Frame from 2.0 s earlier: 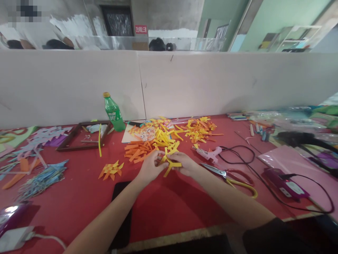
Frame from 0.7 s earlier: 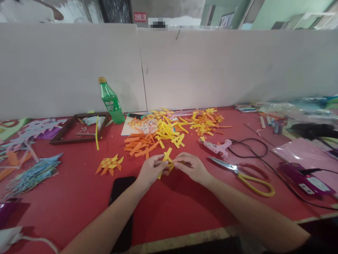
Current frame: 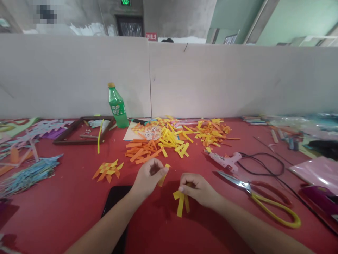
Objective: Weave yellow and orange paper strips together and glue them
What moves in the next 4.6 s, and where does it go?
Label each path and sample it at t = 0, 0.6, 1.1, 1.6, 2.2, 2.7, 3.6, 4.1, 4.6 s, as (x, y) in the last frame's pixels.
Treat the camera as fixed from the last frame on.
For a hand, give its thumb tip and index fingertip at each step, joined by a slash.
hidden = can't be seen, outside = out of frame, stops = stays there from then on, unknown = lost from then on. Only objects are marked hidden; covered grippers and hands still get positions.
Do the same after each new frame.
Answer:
yellow paper strip: (164, 175) (167, 181) (171, 192) (176, 199) (169, 181) (173, 189) (172, 190) (171, 194) (171, 194)
yellow paper strip: (181, 204) (177, 202) (175, 201) (181, 187) (194, 188) (180, 196) (184, 202) (176, 197) (175, 202)
yellow paper strip: (186, 201) (174, 192) (176, 190) (183, 183) (195, 189) (183, 196) (184, 197) (183, 191) (183, 192)
left hand: (169, 169)/(162, 170) (171, 173)/(172, 174) (171, 182)/(174, 181) (179, 185)/(179, 185) (170, 171)/(170, 171) (169, 185)/(172, 177) (172, 206)/(172, 188) (165, 198)/(171, 187) (164, 198)/(169, 189)
right hand: (178, 189)/(183, 194) (179, 184)/(174, 179) (179, 183)/(177, 179) (180, 182)/(179, 174) (186, 172)/(185, 164) (181, 182)/(178, 183) (183, 190)/(185, 187) (178, 188)/(176, 180) (176, 195)/(173, 192)

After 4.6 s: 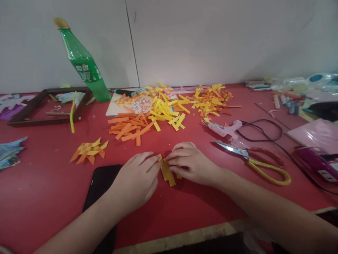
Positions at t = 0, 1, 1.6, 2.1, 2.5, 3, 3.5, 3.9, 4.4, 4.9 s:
yellow paper strip: (170, 174) (172, 171) (171, 170) (169, 170) stops
left hand: (156, 173)/(163, 163) (166, 180)/(164, 163) (166, 185)/(164, 166) (166, 188)/(167, 168) (169, 193)/(165, 170) (178, 224)/(167, 172) (176, 222)/(166, 170) (176, 216)/(168, 166) stops
right hand: (170, 168)/(166, 165) (170, 168)/(164, 161) (170, 170)/(165, 161) (169, 169)/(166, 162) (165, 175)/(167, 158) (167, 178)/(165, 158) (173, 161)/(168, 153) (176, 158)/(177, 154) (170, 160)/(172, 156) (175, 161)/(171, 158)

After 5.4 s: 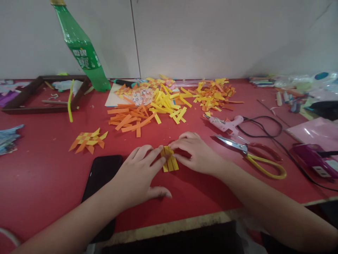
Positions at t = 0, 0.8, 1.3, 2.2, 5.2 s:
orange paper strip: hidden hidden hidden (155, 160) (157, 148)
left hand: (172, 195)/(168, 157) (171, 184)/(164, 153) (165, 167)/(169, 157) (166, 157)/(164, 156) (158, 154)/(160, 143)
right hand: (175, 154)/(170, 151) (171, 138)/(169, 139) (156, 109)/(152, 112) (181, 147)/(172, 147) unknown

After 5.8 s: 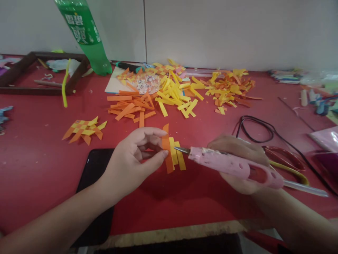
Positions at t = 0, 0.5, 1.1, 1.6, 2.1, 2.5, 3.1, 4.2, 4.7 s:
yellow paper strip: (180, 157) (180, 157) (180, 157) (180, 157) (180, 157) (180, 157) (180, 157) (180, 157) (185, 164)
orange paper strip: (167, 149) (163, 146) (163, 138) (165, 136) (166, 135) (167, 135) (167, 134) (162, 142) (161, 142)
pink hot glue gun: (227, 164) (214, 161) (210, 163) (210, 165) (212, 168) (213, 166) (214, 168) (232, 137) (232, 137)
left hand: (165, 152)/(165, 136) (164, 149)/(165, 138) (165, 154)/(168, 138) (163, 155)/(171, 141) (163, 156)/(172, 141) (162, 156)/(172, 141) (161, 154)/(171, 140) (162, 150)/(163, 129) (163, 147)/(162, 128)
right hand: (216, 164)/(211, 156) (208, 161)/(204, 154) (206, 162)/(204, 158) (207, 163)/(206, 159) (207, 164)/(209, 162) (208, 163)/(210, 162) (210, 165)/(212, 164) (200, 141)/(190, 137) (185, 153)/(186, 149)

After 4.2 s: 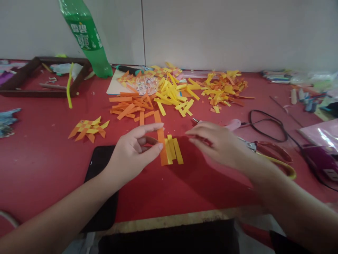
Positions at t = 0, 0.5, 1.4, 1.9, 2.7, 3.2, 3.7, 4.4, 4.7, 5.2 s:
yellow paper strip: (178, 151) (182, 157) (193, 151) (183, 149) (188, 155) (189, 155) (190, 155) (192, 156) (193, 157) (192, 153)
orange paper strip: (161, 138) (161, 138) (166, 144) (170, 146) (176, 155) (175, 156) (176, 156) (176, 157) (176, 157) (175, 151)
left hand: (162, 145)/(162, 126) (163, 142)/(161, 126) (167, 150)/(170, 135) (171, 153)/(174, 137) (173, 167)/(183, 150) (175, 163)/(173, 132) (176, 163)/(171, 136) (180, 166)/(173, 139) (178, 163)/(175, 143) (178, 155)/(170, 140)
right hand: (196, 137)/(187, 134) (183, 149)/(183, 145) (183, 143)/(179, 138) (182, 149)/(181, 138) (178, 158)/(181, 139) (178, 157)/(183, 142) (178, 158)/(182, 142) (178, 157)/(184, 143) (179, 159)/(184, 144) (180, 156)/(182, 140)

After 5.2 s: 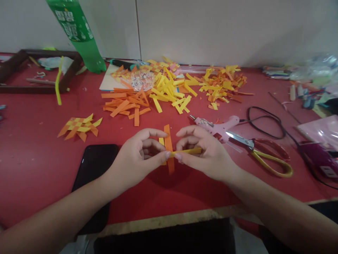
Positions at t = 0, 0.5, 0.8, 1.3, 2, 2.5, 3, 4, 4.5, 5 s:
yellow paper strip: (167, 147) (167, 147) (167, 147) (167, 147) (184, 131) (181, 147) (175, 157) (186, 148) (184, 142) (179, 145)
yellow paper strip: (186, 152) (186, 151) (185, 149) (171, 128) (165, 124) (171, 122) (174, 123) (184, 142) (181, 135) (185, 134)
orange paper strip: (170, 150) (170, 157) (170, 153) (161, 144) (157, 141) (166, 133) (168, 131) (169, 149) (170, 146) (170, 141)
left hand: (172, 153)/(165, 138) (172, 155)/(166, 138) (175, 155)/(165, 135) (157, 135)/(152, 126) (153, 130)/(153, 122) (168, 147)/(159, 121) (167, 153)/(161, 123) (168, 149)/(171, 137) (169, 148)/(167, 132) (169, 153)/(171, 134)
right hand: (175, 154)/(178, 138) (174, 155)/(179, 140) (175, 151)/(179, 139) (177, 140)/(173, 135) (181, 134)/(188, 115) (184, 150)/(186, 121) (181, 153)/(174, 133) (177, 151)/(190, 141) (182, 143)/(187, 123) (176, 146)/(173, 144)

